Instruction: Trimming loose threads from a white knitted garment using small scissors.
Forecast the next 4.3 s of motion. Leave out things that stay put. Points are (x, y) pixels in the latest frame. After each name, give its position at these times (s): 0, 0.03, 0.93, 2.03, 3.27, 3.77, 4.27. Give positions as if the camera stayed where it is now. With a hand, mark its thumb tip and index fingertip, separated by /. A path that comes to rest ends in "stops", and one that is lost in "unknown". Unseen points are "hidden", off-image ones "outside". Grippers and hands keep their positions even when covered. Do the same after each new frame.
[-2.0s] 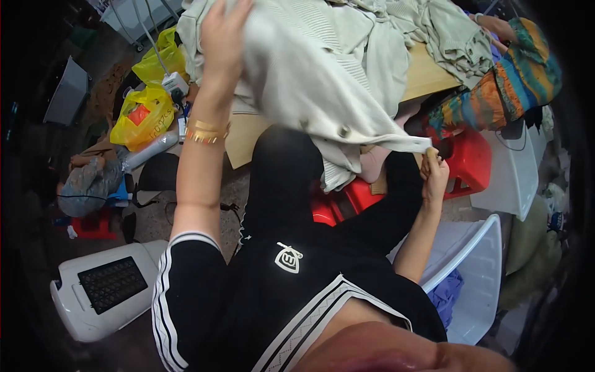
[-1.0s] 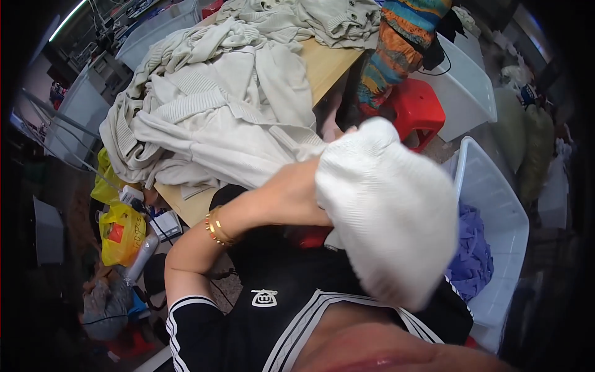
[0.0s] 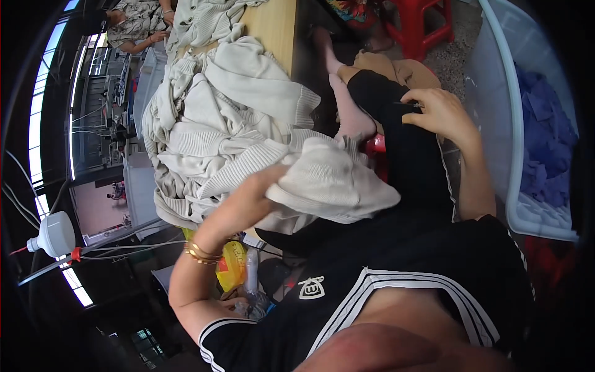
white knitted cardigan with buttons: (302, 181) (299, 180) (262, 159) (252, 158) (209, 200) (289, 185) (272, 185)
small metal thread scissors: (414, 104) (417, 102) (438, 100) (393, 92) (391, 68) (424, 81) (458, 98)
left hand: (281, 195)/(296, 163) (275, 193)/(290, 158) (179, 102)/(165, 100) (198, 152)/(177, 146) (179, 227)/(183, 204) (230, 205)/(224, 197) (208, 195)/(206, 189)
right hand: (409, 120)/(408, 102) (411, 116)/(412, 100) (427, 108)/(427, 99) (384, 104)/(381, 96) (384, 78)/(383, 66) (390, 110)/(382, 95) (451, 109)/(458, 89)

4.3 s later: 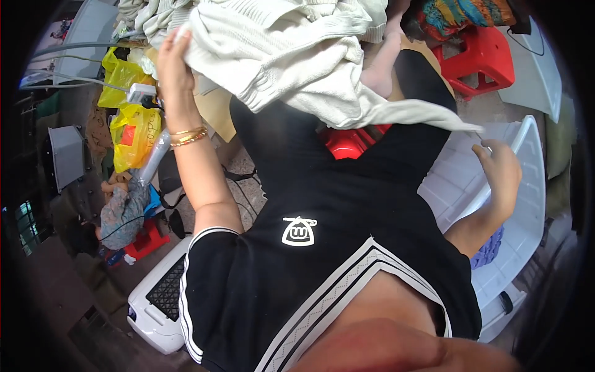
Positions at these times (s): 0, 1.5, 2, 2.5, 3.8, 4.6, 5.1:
white knitted cardigan with buttons: (297, 65) (397, 64) (510, 72) (323, 58) (299, 137) (284, 112) (272, 92)
small metal thread scissors: (487, 147) hidden hidden hidden (361, 119) hidden hidden
left hand: (185, 31)/(184, 26) (413, 190)/(421, 171) (416, 24)/outside unknown

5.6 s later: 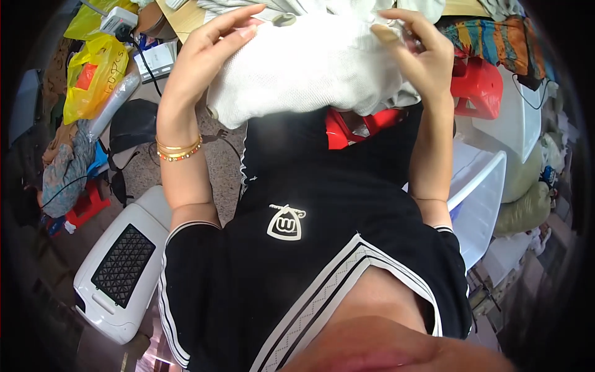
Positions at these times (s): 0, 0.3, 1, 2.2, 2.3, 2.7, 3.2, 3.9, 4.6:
white knitted cardigan with buttons: (311, 70) (286, 81) (286, 81) (290, 79) (290, 78) (293, 75) (305, 71) (329, 72) (311, 88)
small metal thread scissors: (400, 28) (315, 31) (323, 20) (311, 28) (308, 24) (307, 19) (319, 11) (440, 65) (362, 84)
left hand: (247, 28)/(259, 12) (263, 34)/(275, 21) (265, 31)/(268, 29) (254, 22)/(261, 15) (256, 18)/(263, 11) (266, 16)/(270, 11) (277, 6)/(279, 8) (260, 25)/(276, 15) (302, 60)/(311, 47)
right hand: (381, 32)/(382, 12) (301, 36)/(292, 10) (297, 21)/(289, 14) (319, 41)/(308, 9) (318, 38)/(308, 5) (324, 29)/outside (338, 20)/outside (453, 96)/(445, 83) (357, 80)/(358, 44)

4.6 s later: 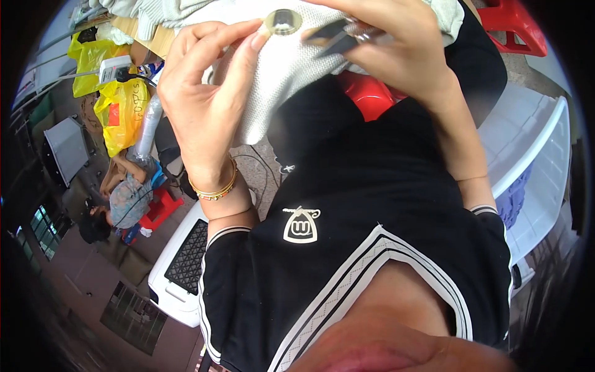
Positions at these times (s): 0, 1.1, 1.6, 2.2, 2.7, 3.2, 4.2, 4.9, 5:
white knitted cardigan with buttons: (284, 65) (294, 50) (291, 49) (264, 70) (328, 55) (334, 39) (323, 50) stops
small metal thread scissors: (344, 37) (317, 9) (301, 8) (335, 25) outside hidden (365, 7) (355, 13) (357, 12)
left hand: (260, 39)/(257, 21) (255, 13)/(250, 8) (253, 18)/(248, 8) (194, 80)/(203, 64) (259, 79)/(250, 47) (299, 49)/(285, 25) (297, 5)/outside outside outside
right hand: (340, 33)/outside (328, 29)/outside (322, 33)/outside (319, 48)/outside outside outside (356, 10)/outside (361, 31)/outside (361, 30)/outside

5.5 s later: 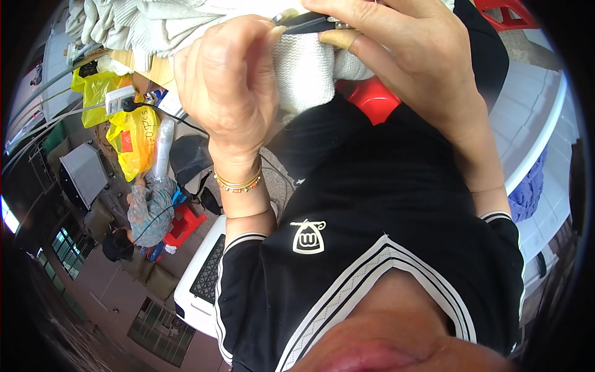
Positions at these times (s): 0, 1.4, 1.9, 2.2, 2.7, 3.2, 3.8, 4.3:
white knitted cardigan with buttons: (305, 70) (314, 75) (318, 77) (305, 64) (303, 64) (306, 67) (299, 68) (280, 59)
small metal thread scissors: (316, 23) (328, 39) (337, 42) (337, 7) (339, 8) (325, 19) hidden hidden
left hand: (275, 29)/(260, 22) (295, 60)/(275, 46) (291, 52)/(273, 23) (262, 37)/(252, 11) (267, 18)/(267, 4) (269, 19)/(272, 4) (245, 34)/(241, 14) (260, 94)/(216, 77)
right hand: (340, 46)/(326, 0) (331, 53)/(314, 8) (336, 48)/(309, 9) (312, 18)/(294, 2) (321, 23)/outside (342, 41)/outside (330, 26)/outside outside

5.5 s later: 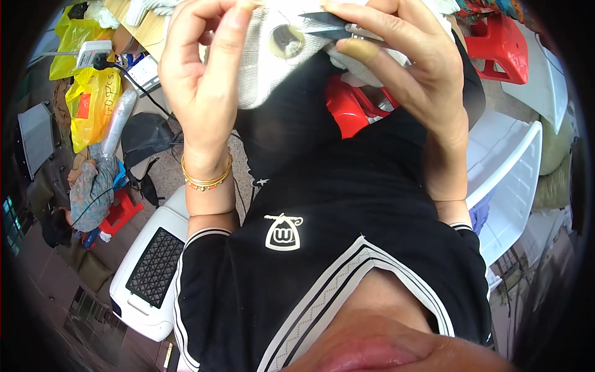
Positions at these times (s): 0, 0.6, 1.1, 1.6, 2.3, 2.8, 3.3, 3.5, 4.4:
white knitted cardigan with buttons: (279, 56) (302, 48) (274, 65) (263, 66) (268, 67) (262, 62) (261, 63) (274, 64) (268, 57)
small metal thread scissors: (339, 27) (350, 26) (320, 44) (304, 40) (305, 42) (306, 30) (296, 27) (322, 27) (312, 33)
left hand: (236, 17)/(237, 3) (283, 43)/(277, 25) (255, 31)/(253, 19) (234, 29)/(233, 15) (255, 27)/(257, 18) (231, 15)/(235, 3) (228, 24)/(237, 6) (241, 48)/(250, 20) (244, 31)/(251, 17)
right hand: (343, 54)/outside (344, 46)/outside (322, 64)/(312, 14) (312, 59)/(299, 11) (311, 46)/(299, 7) (310, 43)/(298, 3) (313, 43)/(304, 9) (325, 43)/outside (318, 54)/(311, 8)

